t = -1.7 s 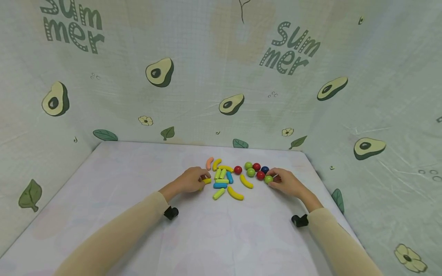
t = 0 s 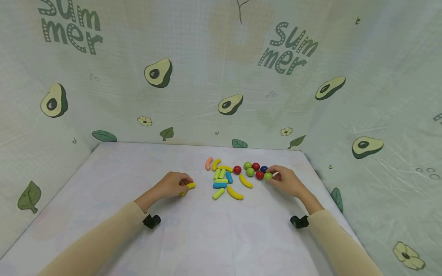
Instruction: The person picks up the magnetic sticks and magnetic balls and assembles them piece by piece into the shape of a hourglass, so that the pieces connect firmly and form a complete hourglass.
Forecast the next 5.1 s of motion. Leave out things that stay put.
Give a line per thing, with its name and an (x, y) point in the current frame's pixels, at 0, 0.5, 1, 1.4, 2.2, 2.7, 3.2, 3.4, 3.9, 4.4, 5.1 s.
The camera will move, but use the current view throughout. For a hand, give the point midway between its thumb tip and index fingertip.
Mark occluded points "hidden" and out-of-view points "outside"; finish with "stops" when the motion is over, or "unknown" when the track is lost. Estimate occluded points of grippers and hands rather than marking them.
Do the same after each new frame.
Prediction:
curved yellow magnetic stick: (187, 188) (187, 188) (187, 188) (187, 188) (187, 188) (187, 189) (188, 190) (187, 191) (186, 196) stops
green magnetic ball: (268, 177) (247, 175) (223, 177) (210, 179) (202, 183) (199, 183) (199, 182) (198, 182) stops
right hand: (269, 179) (247, 178) (222, 179) (208, 182) (199, 185) (198, 185) (199, 184) (198, 183) (197, 185) (199, 185) (228, 188)

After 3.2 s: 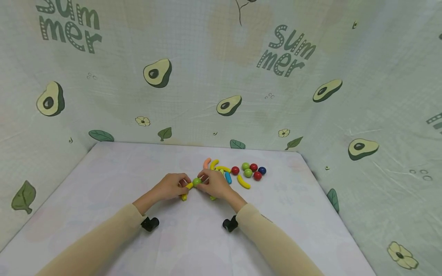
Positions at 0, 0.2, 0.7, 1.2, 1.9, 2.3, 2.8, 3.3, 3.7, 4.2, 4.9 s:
curved yellow magnetic stick: (186, 190) (186, 191) (185, 196) (184, 197) (183, 198) (184, 198) (183, 198) (184, 198) stops
curved yellow magnetic stick: (233, 196) (233, 196) (233, 196) (233, 196) (233, 196) (233, 196) (230, 198) (230, 198) (229, 197) (221, 185) (210, 179)
right hand: (197, 184) (196, 184) (195, 185) (198, 186) (227, 188) (233, 191) (229, 200) (229, 202) (229, 200) (221, 188) (210, 182)

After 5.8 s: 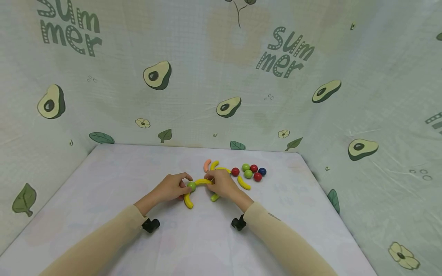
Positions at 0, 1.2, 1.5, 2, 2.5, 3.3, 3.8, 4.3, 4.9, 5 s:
curved yellow magnetic stick: (187, 201) (185, 210) stops
green magnetic ball: (191, 186) (185, 197) stops
curved yellow magnetic stick: (204, 181) (196, 187) (195, 186) (195, 186) (194, 186) (193, 186) (193, 185) stops
red magnetic ball: (258, 177) (258, 177) (258, 177) (258, 177) (258, 177) (259, 179) (242, 175) (216, 178) (204, 183) (204, 183)
right hand: (205, 184) (199, 188) (210, 182) (246, 178) (258, 180) (258, 181) (241, 177) (214, 180) (202, 185) (202, 186)

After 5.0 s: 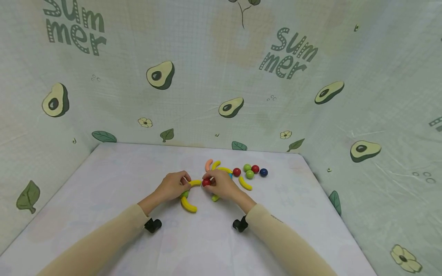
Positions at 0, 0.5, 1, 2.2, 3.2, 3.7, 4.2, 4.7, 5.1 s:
curved yellow magnetic stick: (188, 207) (188, 208) (193, 209) (197, 214) stops
green magnetic ball: (184, 195) (185, 195) (185, 197) (185, 204) stops
red magnetic ball: (206, 182) (205, 184) (203, 183) (199, 185) stops
right hand: (203, 185) (202, 186) (203, 185) (202, 187) (244, 182) (245, 183) (243, 187) (241, 191) (239, 188)

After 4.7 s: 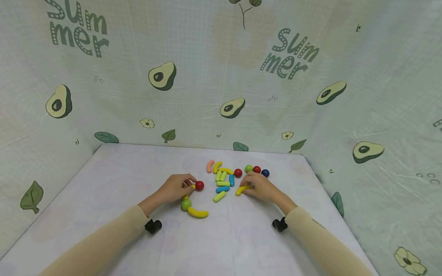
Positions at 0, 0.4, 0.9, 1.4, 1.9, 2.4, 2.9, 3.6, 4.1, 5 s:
green magnetic ball: (186, 205) (186, 205) (186, 204) (186, 205) (186, 205) (185, 210) (186, 214) stops
curved yellow magnetic stick: (189, 191) (189, 191) (188, 191) (187, 191) (185, 193) (182, 199) (179, 204) stops
red magnetic ball: (200, 186) (198, 185) (197, 184) (196, 184) (194, 185) (191, 186) (186, 185) hidden hidden hidden
curved yellow magnetic stick: (242, 189) (241, 185) (221, 181) (211, 181) (207, 181) (204, 184) (199, 185) stops
right hand: (243, 192) (240, 189) (221, 185) (210, 185) (206, 184) (202, 186) (200, 188) (201, 188) (236, 178) (251, 180)

